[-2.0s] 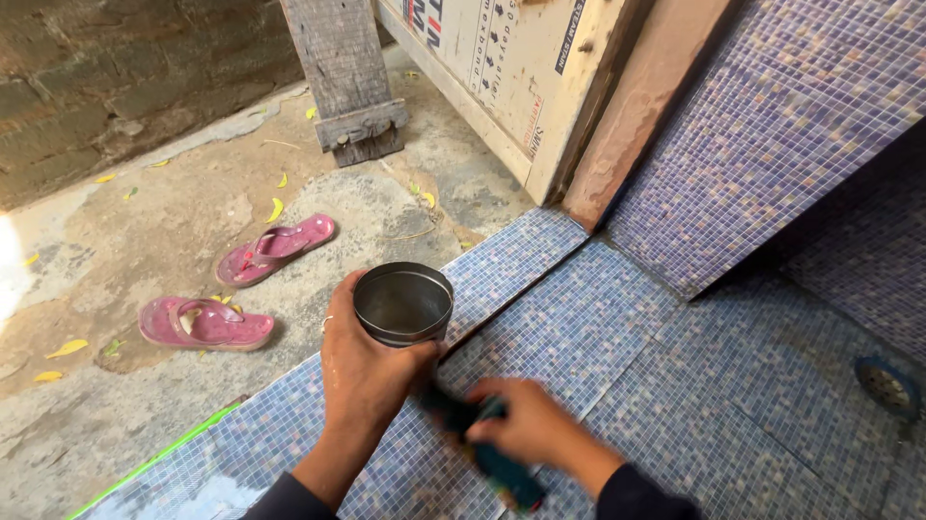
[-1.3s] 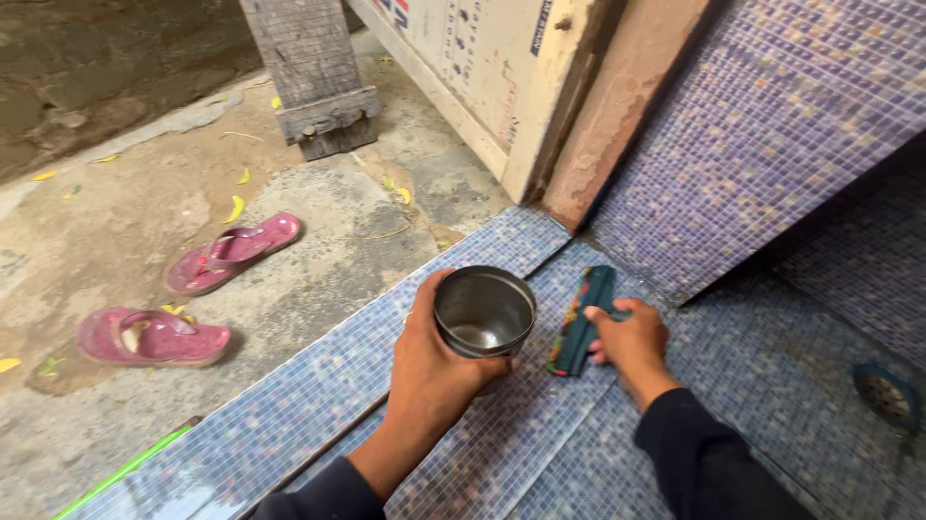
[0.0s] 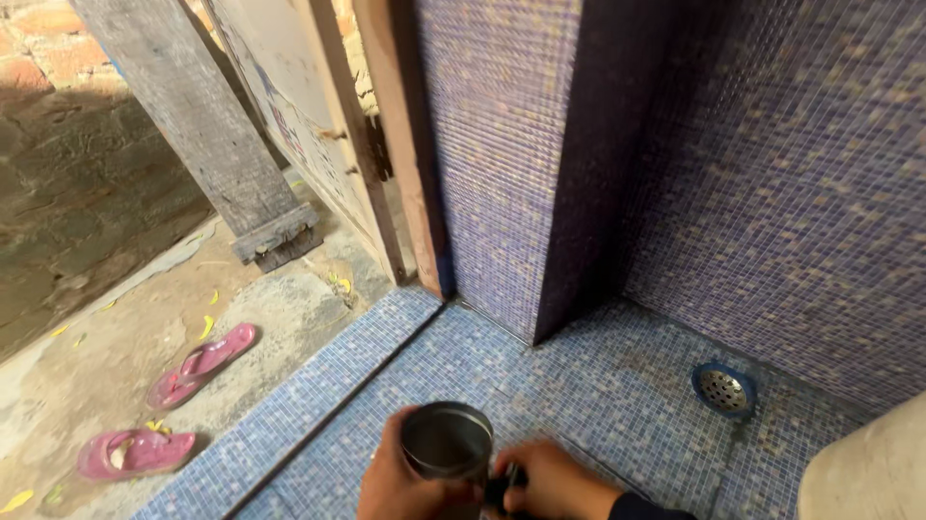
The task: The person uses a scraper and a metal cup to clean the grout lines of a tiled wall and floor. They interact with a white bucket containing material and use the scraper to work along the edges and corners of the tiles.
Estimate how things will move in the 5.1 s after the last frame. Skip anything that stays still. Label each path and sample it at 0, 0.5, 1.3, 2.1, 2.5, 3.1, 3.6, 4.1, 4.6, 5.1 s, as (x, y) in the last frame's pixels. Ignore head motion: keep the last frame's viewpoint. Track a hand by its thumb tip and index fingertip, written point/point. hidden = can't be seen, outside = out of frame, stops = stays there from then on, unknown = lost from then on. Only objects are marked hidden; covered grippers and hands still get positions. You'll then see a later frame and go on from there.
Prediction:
steel cup: (447, 452) (519, 385) (595, 397) (674, 414) (653, 399) (637, 378) (608, 378) (590, 387) (623, 407) (635, 418)
teal squeegee scraper: (506, 488) (578, 370) (722, 378) (924, 456) (808, 409) (713, 340) (697, 360) (635, 390) (671, 444) (760, 363)
left hand: (476, 481)/(417, 404) (555, 397)/(480, 348) (629, 412)/(559, 358) (716, 435)/(636, 370) (692, 420)/(617, 361) (677, 397)/(602, 344) (643, 397)/(575, 342) (628, 409)/(558, 345) (662, 438)/(590, 363) (671, 450)/(603, 372)
right hand: (511, 497)/(504, 472) (578, 358)/(594, 349) (710, 371)/(733, 362) (872, 466)/(896, 448) (780, 417)/(787, 418) (712, 348)/(701, 334) (687, 366)/(677, 352) (624, 378)/(627, 375) (666, 422)/(668, 412) (767, 385)/(759, 364)

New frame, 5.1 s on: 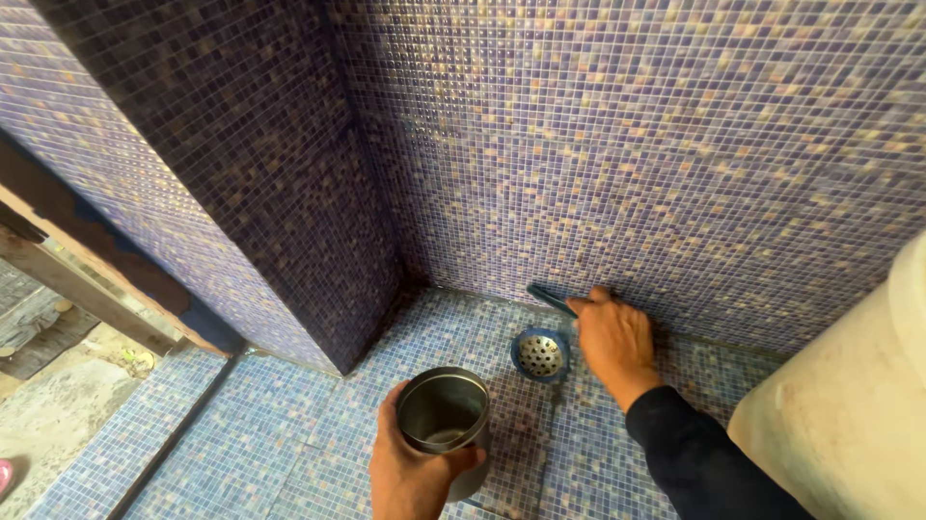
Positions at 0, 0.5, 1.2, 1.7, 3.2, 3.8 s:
steel cup: (446, 425) (461, 429) (492, 407) (613, 288) hidden outside
teal squeegee scraper: (570, 308) (555, 352) (623, 418) (661, 390) stops
left hand: (483, 449)/(408, 382) (498, 451)/(425, 382) (525, 437)/(449, 358) (670, 330)/(584, 228) outside (920, 167)/(920, 127)
right hand: (583, 325)/(575, 305) (579, 362)/(555, 342) (613, 400)/(633, 401) (707, 330)/(655, 252) outside outside

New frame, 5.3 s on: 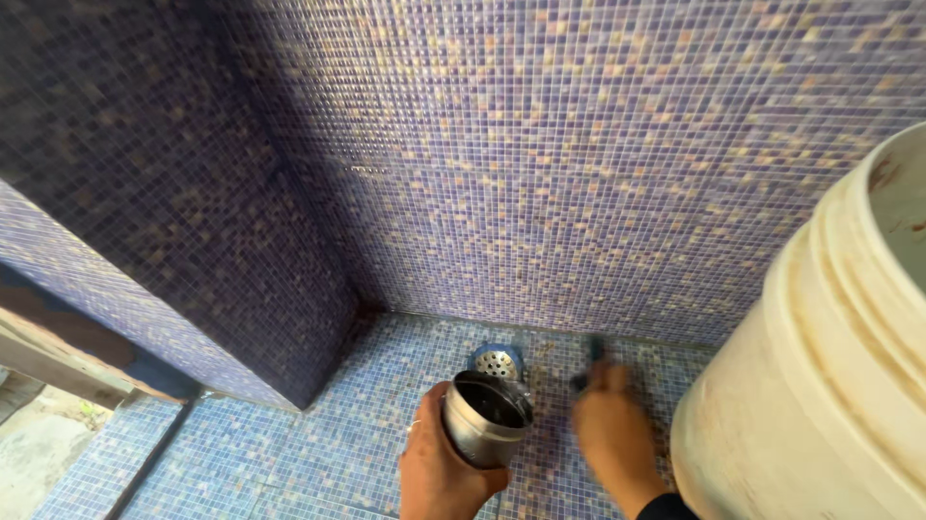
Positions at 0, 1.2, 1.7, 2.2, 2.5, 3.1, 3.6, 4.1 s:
steel cup: (486, 420) (349, 443) (298, 464) (272, 459) (311, 449) (397, 440) (455, 431) (459, 426)
teal squeegee scraper: (593, 373) (456, 488) (426, 469) (384, 363) (393, 363) (537, 355) (531, 401) (532, 389)
left hand: (508, 472)/(449, 379) (395, 459)/(313, 423) (351, 479)/(256, 443) (327, 476)/(227, 437) (360, 469)/(262, 430) (435, 474)/(359, 406) (477, 489)/(411, 394) (477, 481)/(414, 391)
right hand: (578, 414)/(589, 385) (493, 510)/(472, 476) (445, 487)/(439, 480) (387, 385)/(393, 379) (385, 363)/(401, 371) (543, 366)/(554, 356) (535, 408)/(557, 406) (529, 401)/(556, 404)

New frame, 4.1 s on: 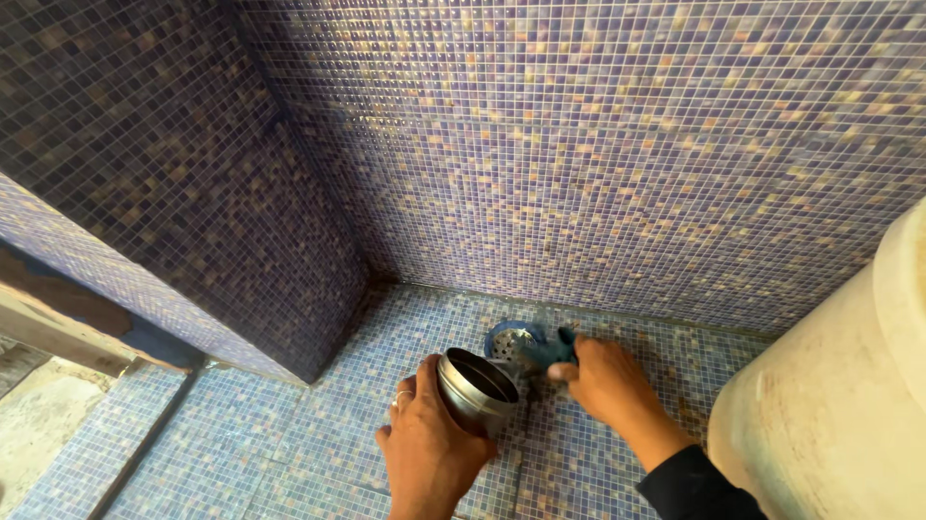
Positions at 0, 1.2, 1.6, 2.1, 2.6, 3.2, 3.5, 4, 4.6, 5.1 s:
steel cup: (476, 393) (474, 381) (470, 379) (459, 375) (467, 379) (477, 367) (477, 361) (473, 355) (470, 353) (384, 358)
teal squeegee scraper: (553, 357) (553, 358) (549, 361) (532, 463) (544, 367) (565, 391) (562, 382) (565, 385) (562, 388) (456, 455)
left hand: (494, 448)/(429, 356) (486, 443)/(428, 342) (478, 436)/(429, 337) (479, 428)/(412, 336) (476, 434)/(423, 338) (466, 413)/(438, 321) (465, 406)/(443, 314) (457, 397)/(450, 305) (451, 391)/(457, 299) (433, 392)/(337, 333)
right hand: (548, 369)/(576, 373) (546, 376)/(575, 384) (542, 381)/(576, 387) (549, 472)/(549, 450) (548, 368)/(575, 372) (550, 368)/(587, 388) (549, 364)/(584, 383) (546, 370)/(581, 387) (546, 376)/(578, 390) (466, 471)/(488, 461)

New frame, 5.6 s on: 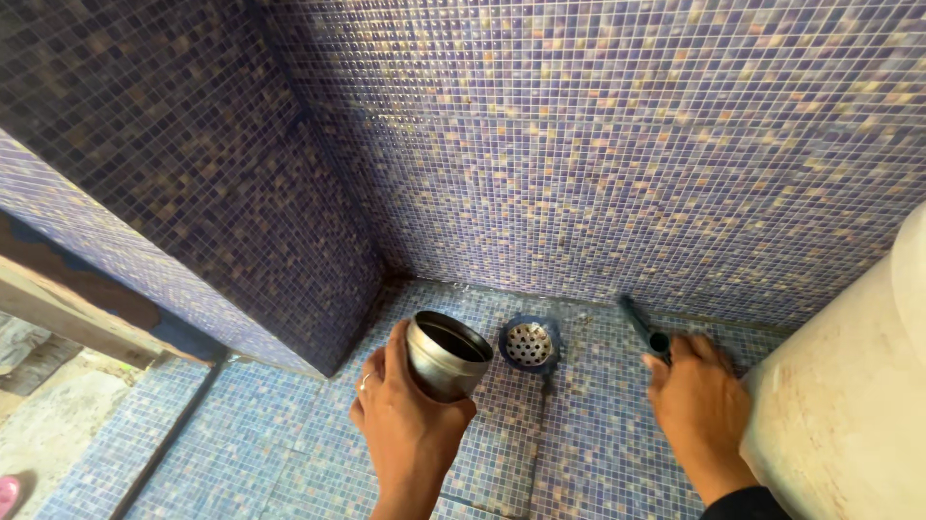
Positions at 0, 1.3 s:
steel cup: (446, 358) (475, 289)
teal squeegee scraper: (651, 338) (580, 340)
left hand: (469, 403)/(397, 316) (481, 325)/(508, 238)
right hand: (636, 357)/(660, 359) (568, 355)/(595, 359)

